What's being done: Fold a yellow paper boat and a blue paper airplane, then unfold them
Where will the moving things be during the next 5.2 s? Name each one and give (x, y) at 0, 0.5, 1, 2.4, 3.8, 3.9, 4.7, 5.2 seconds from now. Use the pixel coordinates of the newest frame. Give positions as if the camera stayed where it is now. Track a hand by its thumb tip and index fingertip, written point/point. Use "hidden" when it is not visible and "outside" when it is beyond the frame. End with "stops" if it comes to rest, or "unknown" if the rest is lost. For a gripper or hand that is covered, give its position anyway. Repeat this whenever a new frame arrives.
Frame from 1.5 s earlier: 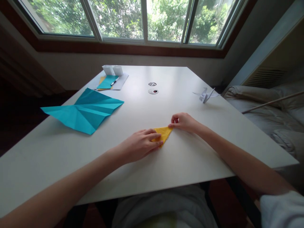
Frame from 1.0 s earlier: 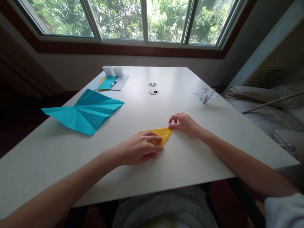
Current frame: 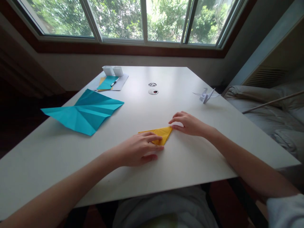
yellow folded paper: (161, 134) (161, 119) (154, 114) (155, 126) (149, 124) (151, 124) (157, 127) (162, 128)
left hand: (157, 158)/(165, 151) (155, 140)/(159, 141) (157, 127)/(154, 123) (156, 130)/(155, 121) (153, 127)/(150, 121) (156, 130)/(151, 121) (158, 130)/(154, 119) (159, 132)/(157, 121)
right hand: (173, 127)/(170, 127) (168, 128)/(172, 126) (162, 132)/(161, 128) (157, 136)/(155, 120) (157, 135)/(150, 121) (157, 133)/(151, 120) (160, 126)/(157, 117) (162, 125)/(159, 118)

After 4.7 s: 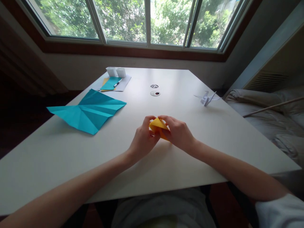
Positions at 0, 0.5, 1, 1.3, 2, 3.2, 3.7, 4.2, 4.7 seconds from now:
yellow folded paper: (159, 127) (164, 129) (165, 129) (162, 129) (160, 131) (162, 132) stops
left hand: (160, 130)/(157, 120) (162, 132)/(160, 122) (160, 132)/(159, 121) (154, 126)/(158, 121) (156, 133)/(160, 129) (159, 144)/(160, 136) (155, 137)/(158, 137) stops
right hand: (162, 127)/(159, 118) (164, 126)/(161, 119) (168, 126)/(164, 118) (165, 129)/(160, 119) (165, 129)/(162, 118) (166, 141)/(162, 126) (167, 138)/(161, 129) (167, 137)/(161, 134) (167, 134)/(160, 133)

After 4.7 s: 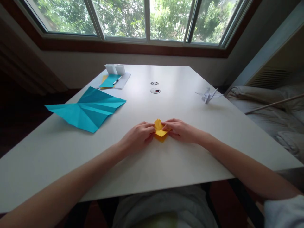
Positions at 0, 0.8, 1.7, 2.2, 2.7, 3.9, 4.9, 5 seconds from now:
yellow folded paper: (161, 131) (161, 131) (161, 132) (160, 133) (162, 133) (161, 133) (158, 123) (158, 123)
left hand: (153, 133)/(156, 135) (153, 127)/(154, 123) (153, 128)/(154, 126) (152, 130)/(158, 130) (154, 135)/(162, 133) (151, 135)/(160, 129) (154, 127)/(153, 124) (154, 128)/(152, 125)
right hand: (168, 132)/(161, 131) (167, 127)/(166, 129) (169, 127)/(166, 124) (167, 127)/(161, 126) (165, 128)/(161, 129) (169, 129)/(163, 128) (166, 123)/(164, 121) (165, 124)/(164, 122)

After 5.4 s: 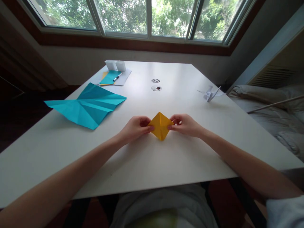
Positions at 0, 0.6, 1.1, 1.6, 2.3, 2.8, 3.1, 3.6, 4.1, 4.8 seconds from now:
yellow folded paper: (161, 126) (161, 128) (162, 127) (165, 126) (166, 128) (166, 130) (165, 130) (164, 126) (163, 129) (164, 131)
left hand: (155, 129)/(154, 127) (159, 132)/(156, 119) (160, 133)/(159, 134) (162, 141)/(167, 137) (161, 143)/(167, 136) (161, 144)/(166, 136) (161, 144)/(166, 136) (162, 144)/(169, 136) (153, 126)/(154, 124) (156, 129)/(155, 128)
right hand: (169, 128)/(168, 125) (169, 129)/(170, 128) (169, 128)/(168, 123) (171, 130)/(169, 114) (168, 118)/(166, 116) (165, 131)/(155, 127) (165, 130)/(156, 126) (170, 127)/(167, 115) (169, 127)/(169, 124) (172, 127)/(171, 127)

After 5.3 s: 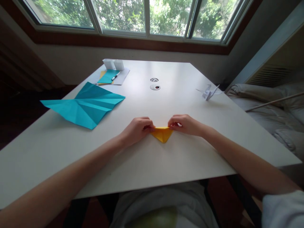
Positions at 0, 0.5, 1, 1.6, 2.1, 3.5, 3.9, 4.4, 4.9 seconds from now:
yellow folded paper: (162, 134) (162, 134) (163, 133) (163, 135) (164, 135) (163, 133) (166, 129) (163, 119) (160, 125)
left hand: (153, 128)/(153, 131) (152, 132)/(157, 131) (154, 131)/(158, 132) (153, 136)/(155, 137) (154, 142)/(162, 138) (148, 140)/(160, 135) (154, 136)/(164, 132) (161, 124)/(162, 121) (162, 127)/(157, 122)
right hand: (172, 127)/(170, 129) (175, 132)/(170, 131) (173, 131)/(169, 132) (174, 134)/(170, 136) (169, 133)/(165, 133) (173, 126)/(176, 128) (169, 134)/(170, 130) (164, 129)/(163, 122) (163, 131)/(158, 125)

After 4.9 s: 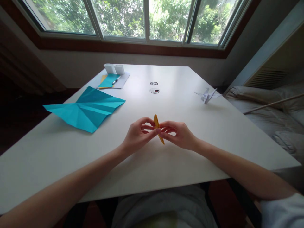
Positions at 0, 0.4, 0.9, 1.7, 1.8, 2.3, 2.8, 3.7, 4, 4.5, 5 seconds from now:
yellow folded paper: (159, 129) (159, 130) (159, 123) (158, 122) (158, 123) (159, 124) (161, 130) (161, 138) (162, 141) (162, 141) (160, 129)
left hand: (160, 131)/(156, 126) (160, 131)/(155, 125) (154, 125)/(158, 120) (160, 134)/(155, 124) (160, 133)/(156, 124) (155, 127)/(154, 120) (158, 130)/(157, 124) (160, 133)/(160, 130) (161, 135)/(162, 133) (160, 136)/(161, 134) (156, 127)/(155, 125)
right hand: (161, 135)/(156, 129) (161, 134)/(158, 123) (167, 124)/(164, 119) (163, 127)/(165, 119) (163, 127)/(164, 116) (163, 125)/(165, 122) (164, 125)/(162, 122) (162, 133)/(163, 132) (163, 135)/(165, 135) (163, 135)/(167, 135) (162, 134)/(160, 129)

